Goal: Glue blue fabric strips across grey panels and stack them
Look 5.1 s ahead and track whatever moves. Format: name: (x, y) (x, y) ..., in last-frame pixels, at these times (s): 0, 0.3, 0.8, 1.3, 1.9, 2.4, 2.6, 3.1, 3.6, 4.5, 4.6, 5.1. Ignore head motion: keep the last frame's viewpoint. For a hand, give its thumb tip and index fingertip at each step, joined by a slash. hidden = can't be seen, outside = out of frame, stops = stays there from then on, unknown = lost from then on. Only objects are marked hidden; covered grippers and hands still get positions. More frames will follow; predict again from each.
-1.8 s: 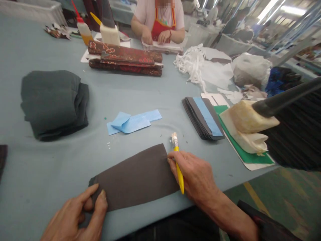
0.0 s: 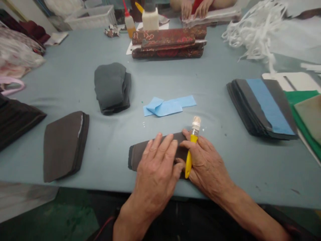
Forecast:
yellow-handled glue brush: (192, 147) (193, 148) (194, 148) (200, 149) (196, 148) (197, 148) (198, 150) (202, 150) (173, 146) (196, 150) (197, 150) (220, 166)
left hand: (176, 161)/(174, 142) (180, 167)/(170, 142) (166, 172)/(150, 144) (164, 172)/(149, 144) (167, 168)/(157, 141) (169, 158)/(163, 134) (154, 156)/(146, 133) (167, 159)/(159, 137) (162, 158)/(158, 138) (184, 175)/(156, 136) (191, 180)/(161, 138) (212, 203)/(184, 152)
right hand: (178, 155)/(179, 147) (180, 155)/(180, 148) (181, 156)/(181, 148) (186, 158)/(185, 147) (184, 158)/(183, 148) (187, 157)/(184, 149) (188, 157)/(185, 150) (190, 158)/(188, 149) (169, 154)/(163, 147) (187, 157)/(183, 151) (187, 157)/(183, 150) (202, 172)/(199, 154)

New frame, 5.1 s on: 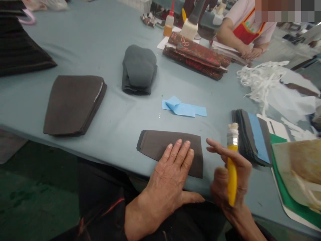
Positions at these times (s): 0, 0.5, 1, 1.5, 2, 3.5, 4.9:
yellow-handled glue brush: (232, 163) (180, 147) (169, 136) (170, 137) (168, 140) (236, 156) (203, 173)
left hand: (201, 198)/(190, 150) (186, 174)/(189, 153) (189, 168)/(194, 151) (187, 172)/(197, 153) (189, 179)/(195, 156) (193, 181)/(190, 149) (165, 143)/(165, 124)
right hand: (213, 166)/(213, 151) (176, 133)/(169, 149) (162, 124)/(159, 137) (163, 125)/(159, 138) (163, 125)/(159, 141) (239, 144)/(224, 153) (203, 174)/(193, 167)

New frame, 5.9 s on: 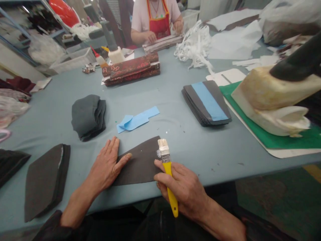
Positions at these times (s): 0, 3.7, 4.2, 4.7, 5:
yellow-handled glue brush: (169, 175) (114, 219) outside (127, 238) outside
left hand: (128, 154)/(119, 139) outside unknown
right hand: (161, 179)/(155, 179) outside/(104, 226) outside outside/(100, 240) (119, 235)/(105, 239)

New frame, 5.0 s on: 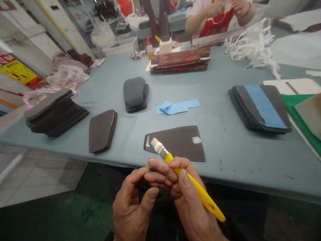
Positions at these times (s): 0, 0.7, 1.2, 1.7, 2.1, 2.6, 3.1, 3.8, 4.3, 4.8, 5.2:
yellow-handled glue brush: (185, 177) (225, 161) (248, 152) (248, 146) (248, 144) (254, 137) (209, 145) (178, 170) (173, 172) (183, 180) (176, 185)
blue fabric strip: (173, 107) (173, 107) (173, 107) (174, 106) (174, 97) (169, 98) (152, 140) (146, 170) (148, 174) (135, 168) (147, 172)

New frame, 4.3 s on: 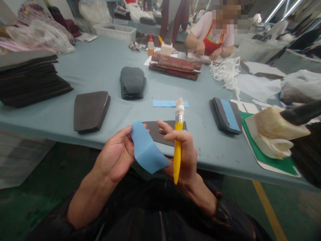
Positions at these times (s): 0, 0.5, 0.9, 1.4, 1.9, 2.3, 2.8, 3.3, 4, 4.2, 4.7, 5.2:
yellow-handled glue brush: (178, 141) (185, 147) (177, 152) (174, 144) (162, 132) (156, 123) (154, 121) stops
blue fabric strip: (147, 150) (141, 141) (148, 149) (157, 146) (153, 144) (152, 137) (151, 134) (151, 133) (149, 132) (149, 133) (149, 132) (147, 132)
left hand: (131, 129)/(141, 124) (140, 138)/(139, 137) (149, 159)/(150, 161) (158, 155)/(156, 161) (151, 139)/(150, 149) (149, 142)/(149, 140) (149, 143)/(149, 140) (148, 144)/(148, 140) (148, 143)/(148, 139) (147, 143)/(148, 139) (138, 136)/(138, 131) (140, 132)/(139, 127)
right hand: (149, 150)/(163, 141) (160, 147)/(171, 144) (157, 150)/(164, 151) (162, 141)/(163, 144) (153, 136)/(154, 135) (149, 129)/(150, 126) (147, 128)/(148, 125) stops

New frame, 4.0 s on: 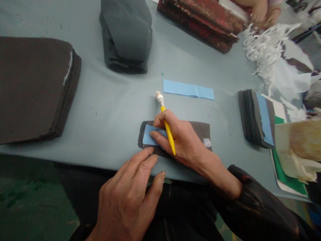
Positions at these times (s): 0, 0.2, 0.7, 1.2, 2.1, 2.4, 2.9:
left hand: (158, 171)/(157, 159) (157, 171)/(157, 159) (140, 155)/(139, 145) (140, 140)/(139, 132) (139, 136)/(138, 131) stops

